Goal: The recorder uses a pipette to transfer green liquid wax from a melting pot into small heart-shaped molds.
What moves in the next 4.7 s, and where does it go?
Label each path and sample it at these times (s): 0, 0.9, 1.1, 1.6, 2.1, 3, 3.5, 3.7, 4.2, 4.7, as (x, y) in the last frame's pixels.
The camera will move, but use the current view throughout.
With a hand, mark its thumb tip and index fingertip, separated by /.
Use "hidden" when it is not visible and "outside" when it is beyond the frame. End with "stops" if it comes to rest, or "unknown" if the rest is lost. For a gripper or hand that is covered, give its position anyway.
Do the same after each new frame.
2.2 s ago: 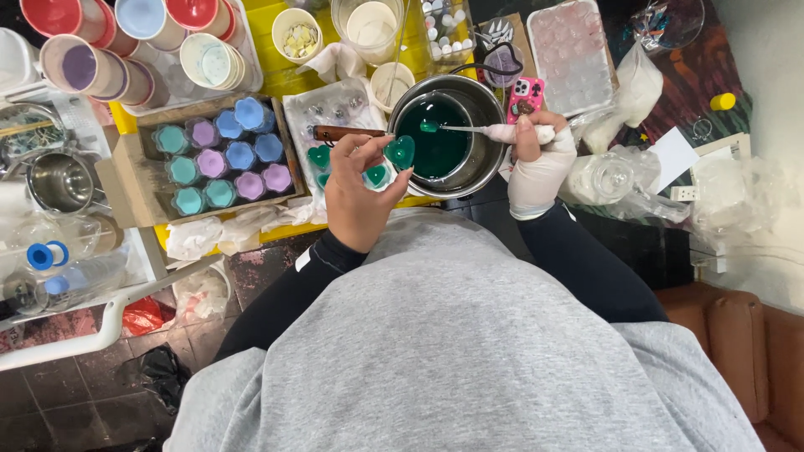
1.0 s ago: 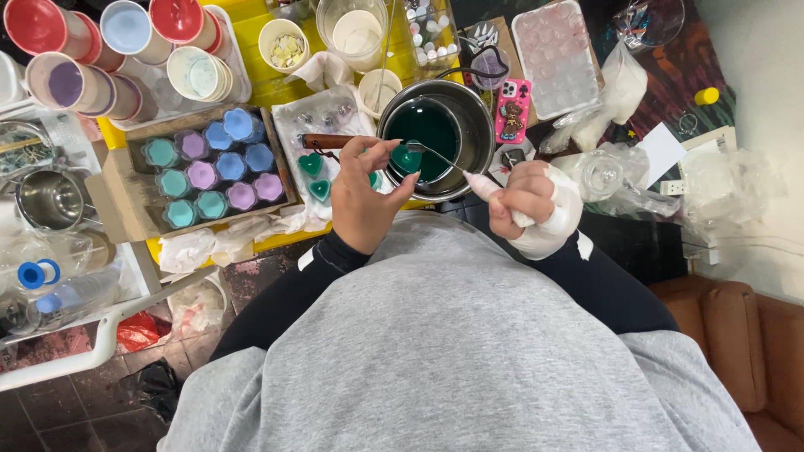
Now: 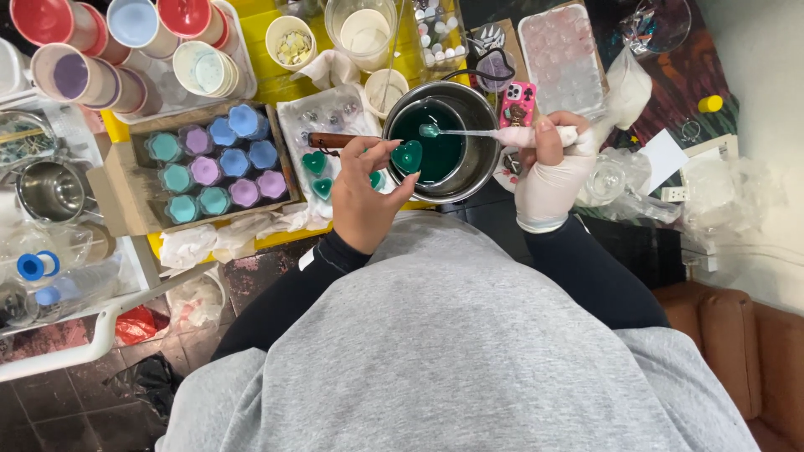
metal spoon with pink wrapped handle: (500, 134) (505, 149) (498, 140) (493, 134) (496, 152) (489, 137) (495, 129) (502, 138) (481, 178) (488, 137)
right hand: (545, 122)/(548, 124) (550, 153)/(553, 149) (529, 143)/(533, 141) (533, 122)/(534, 124) (540, 144)/(540, 145) (522, 133)/(524, 131) (538, 120)/(541, 121) (554, 128)/(552, 130) (506, 192)/(516, 196) (518, 137)/(522, 133)

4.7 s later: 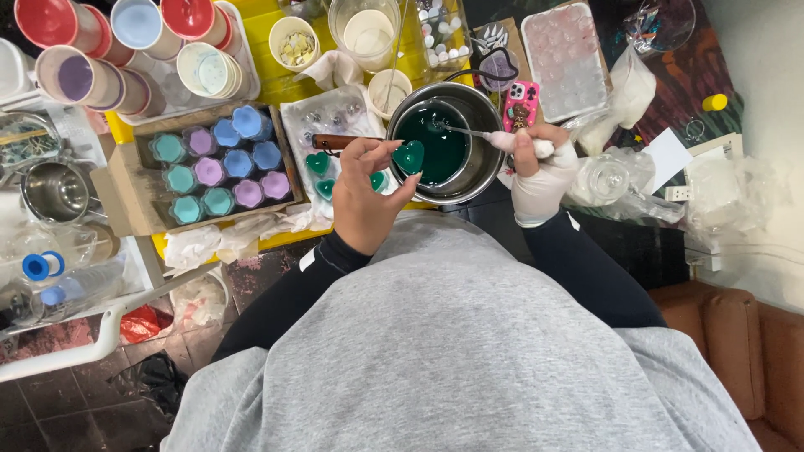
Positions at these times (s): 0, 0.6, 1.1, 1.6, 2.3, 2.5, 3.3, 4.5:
metal spoon with pink wrapped handle: (492, 138) (505, 131) (497, 165) (499, 168) (484, 137) (495, 136) (492, 173) (460, 157)
heart mold with green wax: (408, 157) (412, 155) (421, 154) (420, 155) (408, 157) (410, 156) (421, 158) (381, 170)
left hand: (419, 175)/(377, 143) (421, 172)/(381, 140) (430, 171)/(392, 137) (429, 172)/(391, 139) (419, 176)/(378, 146) (421, 174)/(380, 146) (430, 174)/(394, 140) (393, 188)/(344, 158)
right hand: (523, 138)/(526, 134) (551, 121)/(552, 125) (532, 173)/(536, 173) (529, 180)/(537, 184) (520, 125)/(521, 126) (537, 122)/(538, 125) (518, 183)/(528, 188) (478, 175)/(484, 164)

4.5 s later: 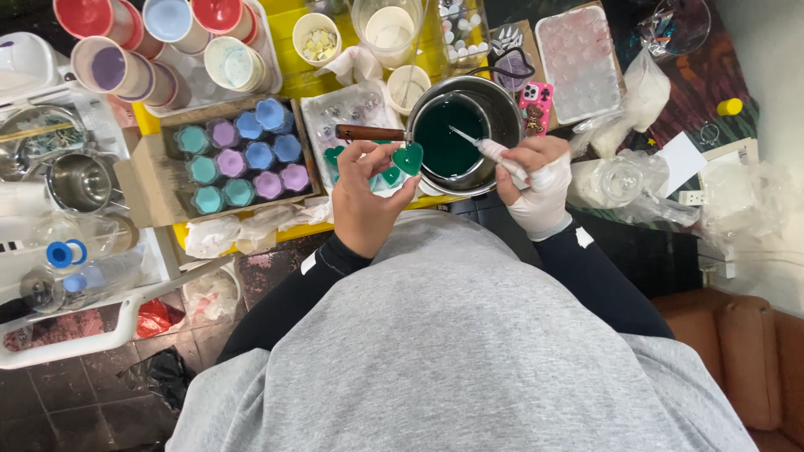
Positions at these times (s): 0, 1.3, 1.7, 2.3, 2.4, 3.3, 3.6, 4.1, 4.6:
heart mold with green wax: (407, 158) (328, 185) (327, 185) (322, 186) (322, 186) (324, 182) stops
left hand: (418, 176)/(373, 145) (336, 203)/(312, 170) (335, 204)/(307, 170) (334, 204)/(295, 172) (332, 203)/(295, 172) (336, 202)/(298, 167) stops
right hand: (501, 167)/(508, 154) (545, 183)/(576, 180) (356, 226)/(368, 202) (309, 203)/(320, 165) (312, 200)/(321, 164) (320, 210)/(313, 183) (324, 207)/(316, 181) (312, 198)/(313, 155) (307, 194)/(309, 154)

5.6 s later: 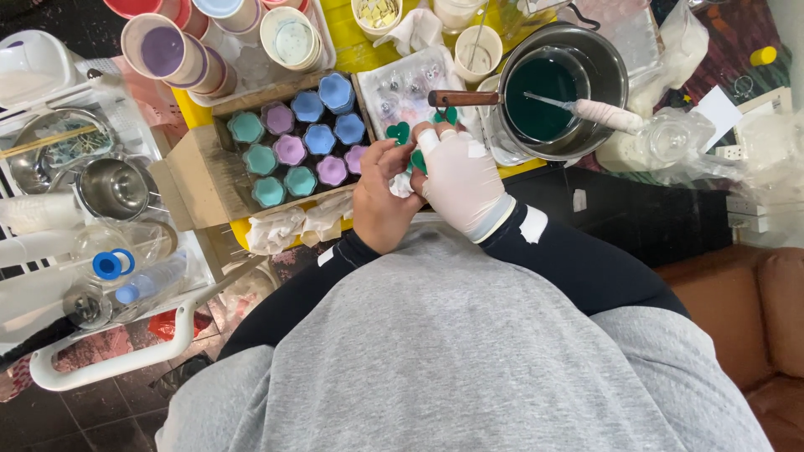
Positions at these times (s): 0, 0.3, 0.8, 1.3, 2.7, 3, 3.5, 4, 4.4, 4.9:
heart mold with green wax: (420, 161) (428, 159) (444, 165) (444, 162) (419, 130) (419, 133) stops
empty clear heart mold: hidden hidden hidden hidden (373, 103) (366, 109) (356, 122) stops
left hand: (427, 181)/(390, 141) (409, 188)/(386, 132) (389, 114)/(386, 113) (382, 108)/(384, 106) (382, 121)/(376, 100) (370, 128)/(360, 110) (369, 141)/(349, 126) stops
right hand: (417, 174)/(417, 139) (422, 168)/(426, 135) (437, 175)/(447, 146) (437, 170)/(447, 144) (410, 134)/(414, 110) (411, 133)/(416, 115) stops

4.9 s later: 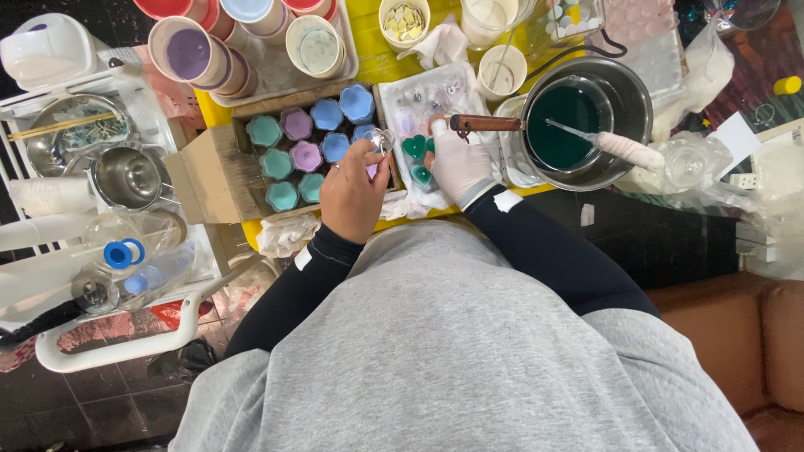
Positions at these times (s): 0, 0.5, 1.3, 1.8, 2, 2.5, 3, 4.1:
empty clear heart mold: (378, 142) (379, 142) (381, 143) (395, 165) (412, 153) (465, 175) (481, 106) hidden
left hand: (386, 159)/(368, 143) (388, 160)/(370, 144) (391, 159)/(372, 145) (413, 181)/(399, 173) (422, 171)/(395, 153) (480, 163)/(467, 150) (476, 123)/(484, 75) (508, 122)/(510, 95)
right hand: (429, 153)/(435, 131) (431, 154)/(434, 129) (431, 159)/(430, 132) (526, 160)/(485, 153) (559, 146)/(510, 136) (678, 130)/(643, 121) (706, 181)/(657, 119) (682, 172)/(627, 110)

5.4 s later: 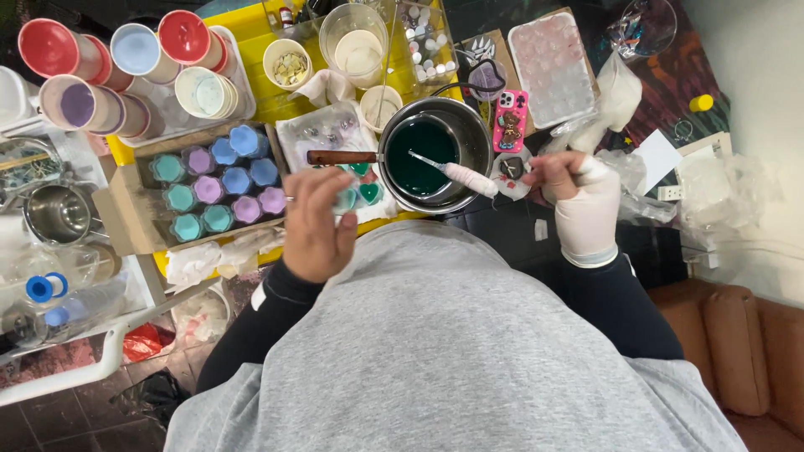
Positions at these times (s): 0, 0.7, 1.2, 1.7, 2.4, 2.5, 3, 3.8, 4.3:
metal spoon with pink wrapped handle: (448, 169) (447, 171) (450, 157) (451, 160) (449, 158) (451, 156) (453, 158) (465, 152) (462, 164)
empty clear heart mold: (344, 196) (360, 205) (370, 225) (377, 236) (384, 230) (382, 232) (380, 221) (257, 210) (282, 202)
left hand: (355, 207)/(344, 174) (381, 228)/(352, 188) (386, 249)/(391, 226) (396, 259)/(389, 233) (396, 259)/(389, 237) (395, 257)/(388, 226) (390, 244)/(374, 204) (282, 222)/(237, 192) (300, 217)/(266, 188)
right hand: (549, 161)/(538, 166) (474, 198)/(477, 171) (476, 179)/(482, 155) (478, 182)/(484, 158) (473, 177)/(482, 156) (473, 175)/(484, 155) (466, 184)/(471, 165) (479, 161)/(484, 154) (486, 159)/(486, 153)

